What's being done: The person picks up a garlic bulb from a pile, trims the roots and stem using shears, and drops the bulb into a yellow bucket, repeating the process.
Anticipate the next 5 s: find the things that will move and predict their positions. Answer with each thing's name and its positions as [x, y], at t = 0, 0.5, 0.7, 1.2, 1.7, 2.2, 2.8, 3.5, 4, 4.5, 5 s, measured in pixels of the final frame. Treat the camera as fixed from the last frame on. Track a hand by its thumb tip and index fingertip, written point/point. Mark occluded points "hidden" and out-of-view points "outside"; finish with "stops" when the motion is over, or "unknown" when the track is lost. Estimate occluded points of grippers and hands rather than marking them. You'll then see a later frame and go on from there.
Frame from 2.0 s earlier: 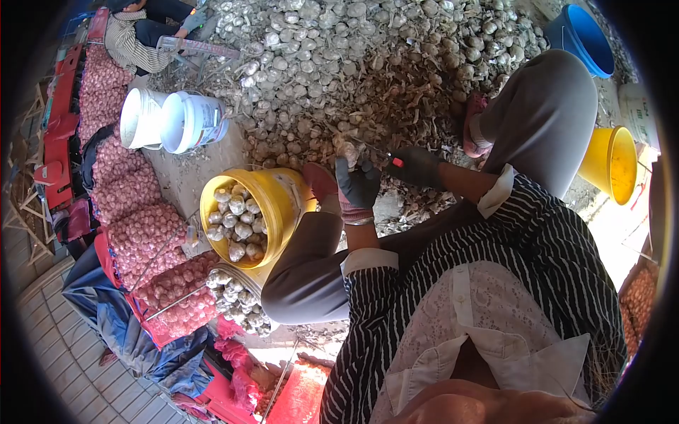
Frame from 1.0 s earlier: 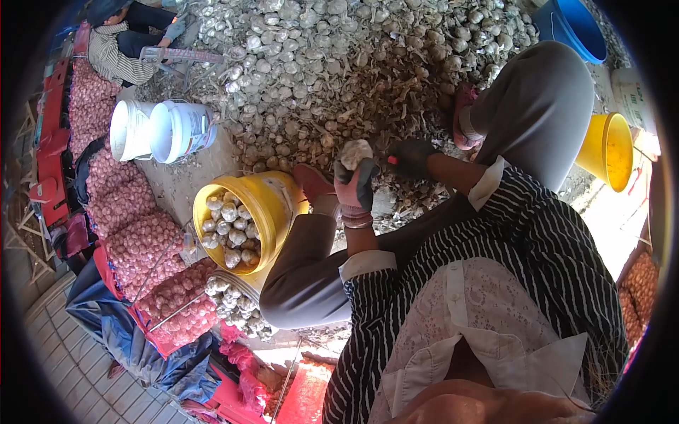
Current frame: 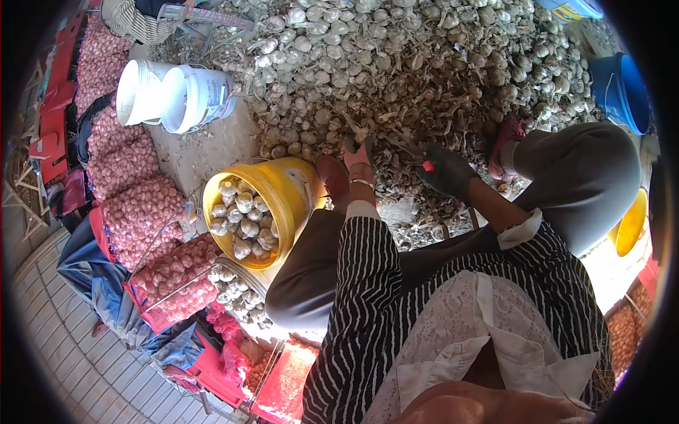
red-handled shears: [420, 160] [427, 167] [427, 178] [419, 183] [415, 176] [436, 181] [443, 150] [426, 143] [423, 154] [430, 159] [431, 188]
garlic bulb: [359, 139] [391, 153] [397, 171] [358, 184] [380, 179] [399, 184] hidden hidden hidden hidden hidden
garlic bulb: hidden hidden hidden hidden hidden hidden hidden [315, 120] [322, 115] [393, 157] [392, 186]
left hand: [366, 137]/[353, 134] [389, 170]/[390, 152] [387, 168]/[414, 168] [369, 189]/[366, 179] [386, 186]/[379, 166] [403, 192]/[401, 173] [292, 221]/[289, 208] [319, 121]/[307, 124] [318, 122]/[314, 111] [401, 171]/[359, 134] [397, 194]/[390, 175]
right hand: [421, 172]/[428, 154] [425, 186]/[431, 171] [427, 192]/[428, 180] [421, 195]/[421, 170] [430, 187]/[422, 159] [446, 192]/[444, 176] [439, 168]/[437, 172] [416, 155]/[420, 161] [414, 164]/[422, 146] [436, 172]/[441, 152] [440, 200]/[442, 172]

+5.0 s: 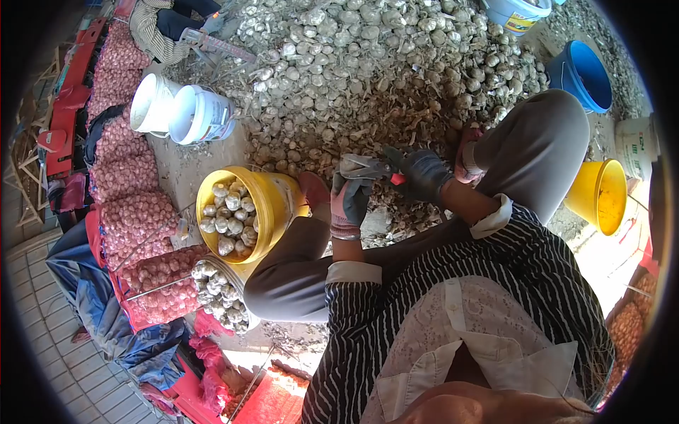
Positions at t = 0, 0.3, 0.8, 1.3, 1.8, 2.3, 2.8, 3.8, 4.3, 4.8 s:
red-handled shears: [386, 171] [386, 170] [406, 174] [400, 151] [399, 133] [396, 144] [389, 148] [379, 172] [390, 169] [395, 167]
garlic bulb: [352, 170] [354, 170] [370, 178] [253, 204] hidden hidden hidden hidden hidden hidden
garlic bulb: hidden hidden hidden hidden hidden [319, 105] [339, 136] [339, 171] [355, 164] [361, 166]
left hand: [357, 176]/[351, 161] [360, 178]/[351, 166] [379, 186]/[369, 169] [266, 214]/[264, 187] [319, 126]/[318, 123] [328, 101]/[308, 110] [333, 143]/[338, 134] [328, 172]/[333, 163] [343, 162]/[353, 159] [367, 176]/[355, 160]
right hand: [396, 181]/[395, 157] [402, 179]/[395, 148] [415, 183]/[410, 167] [396, 167]/[401, 162] [386, 140]/[389, 151] [384, 151]/[387, 157] [386, 161]/[396, 150] [385, 187]/[383, 158] [392, 181]/[395, 174] [402, 174]/[402, 153]

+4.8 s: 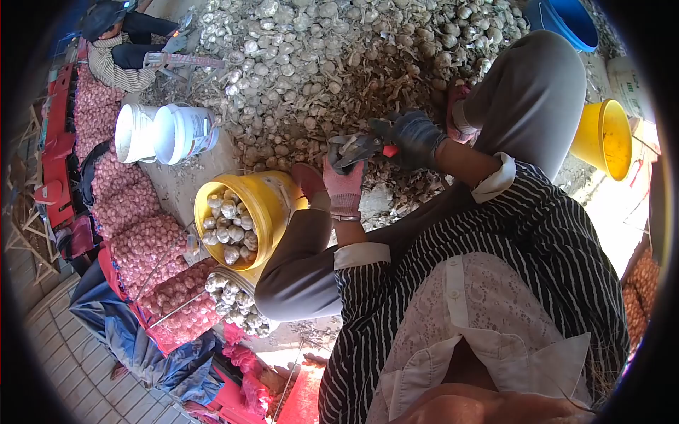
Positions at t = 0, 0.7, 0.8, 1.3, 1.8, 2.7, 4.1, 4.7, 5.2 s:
red-handled shears: [380, 143] [381, 107] [380, 110] [379, 114] [368, 122] [376, 142] [374, 150] [380, 113] [381, 111]
garlic bulb: hidden hidden hidden [324, 90] [320, 129] [337, 147] [344, 151] [239, 218] hidden
left hand: [353, 158]/[337, 144] [278, 163]/[281, 147] [302, 128]/[301, 125] [332, 95]/[310, 94] [305, 119]/[319, 108] [347, 148]/[324, 142] [331, 153]/[337, 145] [252, 208]/[254, 179] [317, 94]/[298, 95]
right hand: [389, 150]/[384, 127] [370, 117]/[370, 127] [367, 121]/[368, 129] [364, 121]/[366, 126] [372, 138]/[379, 117] [388, 150]/[383, 125] [379, 162]/[381, 141] [362, 131]/[370, 142] [365, 120]/[368, 127]

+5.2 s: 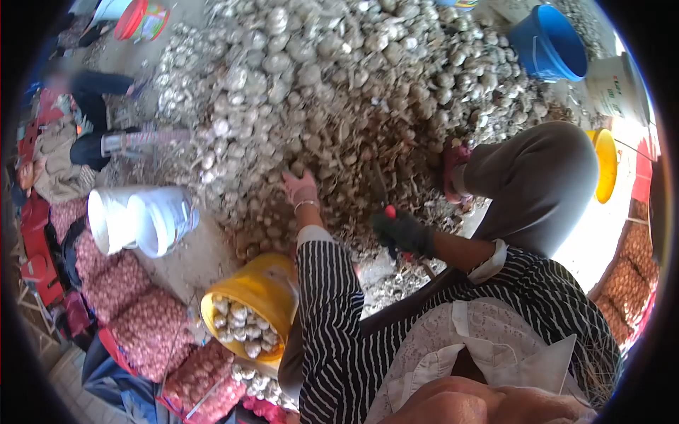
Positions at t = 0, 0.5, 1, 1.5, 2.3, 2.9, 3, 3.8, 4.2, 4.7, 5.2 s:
red-handled shears: [387, 206] [379, 219] [383, 240] [394, 262] [383, 240] [392, 266] [393, 258] [387, 207] [387, 206] [379, 212] [377, 229]
garlic bulb: [297, 170] [310, 188] [344, 243] [339, 285] [344, 265] [349, 259] [356, 259] [269, 357] hidden hidden hidden
garlic bulb: hidden hidden hidden hidden hidden hidden hidden hidden [304, 191] [306, 183] [336, 228]
left hand: [305, 174]/[283, 176] [310, 187]/[318, 191] [355, 239]/[364, 236] [333, 290]/[348, 268] [332, 269]/[349, 254] [368, 261]/[333, 259] [375, 261]/[338, 257] [286, 350]/[275, 330] [304, 209]/[298, 207] [314, 187]/[293, 193] [346, 228]/[322, 220]
right hand: [372, 219]/[375, 224] [373, 233]/[376, 231] [383, 255]/[382, 243] [399, 277]/[393, 251] [384, 261]/[384, 240] [406, 272]/[397, 245] [409, 266]/[402, 245] [381, 228]/[383, 232] [375, 222]/[378, 226] [376, 228]/[382, 217] [392, 239]/[385, 209]

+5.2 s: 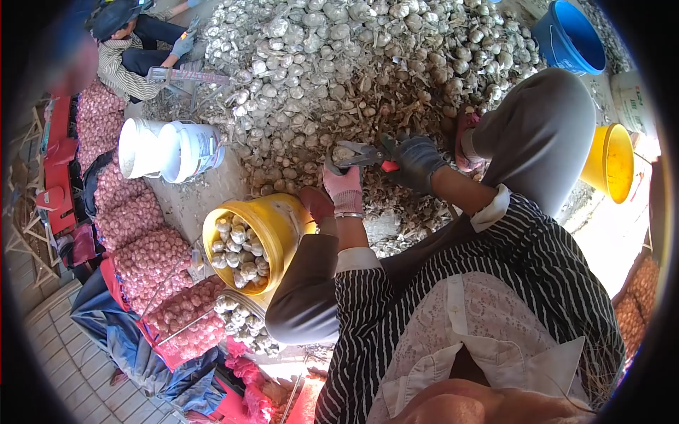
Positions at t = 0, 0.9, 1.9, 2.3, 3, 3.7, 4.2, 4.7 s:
red-handled shears: [379, 157] [406, 167] [407, 147] [395, 146] [374, 154] [387, 178] stops
garlic bulb: [343, 155] [376, 179] [244, 267] hidden hidden hidden hidden hidden
garlic bulb: hidden hidden hidden hidden [327, 147] [348, 178] [354, 180] [342, 178]
left hand: [352, 159]/[332, 150] [383, 188]/[363, 171] [261, 242]/[264, 209] [322, 154]/[324, 156] [334, 152]/[318, 141] [355, 183]/[325, 169] [359, 188]/[334, 170] [349, 185]/[339, 173]
right hand: [393, 170]/[389, 140] [412, 176]/[413, 170] [389, 159]/[392, 171] [381, 154]/[383, 162] [375, 167]/[381, 147] [399, 185]/[396, 160] [408, 188]/[407, 175] [394, 190]/[398, 169]

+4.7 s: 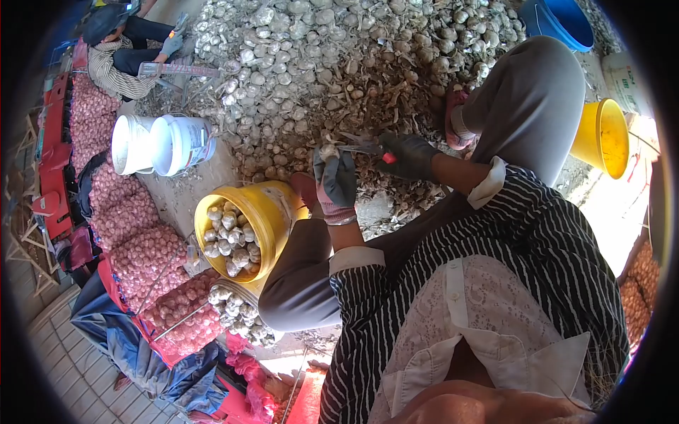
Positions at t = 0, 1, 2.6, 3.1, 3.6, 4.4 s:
red-handled shears: [379, 152] [367, 144] [364, 143] [387, 144] [360, 166] [357, 169]
garlic bulb: [329, 154] [330, 147] [327, 150] [323, 164] [314, 172] [327, 175]
left hand: [336, 161]/[326, 149] [329, 156]/[323, 139] [333, 155]/[330, 146] [333, 171]/[331, 164] [314, 182]/[317, 169] [330, 190]/[317, 168]
right hand: [383, 165]/[387, 145] [361, 157]/[369, 156] [381, 154]/[372, 128] [390, 160]/[392, 149] [362, 182]/[369, 172] [355, 185]/[360, 174]

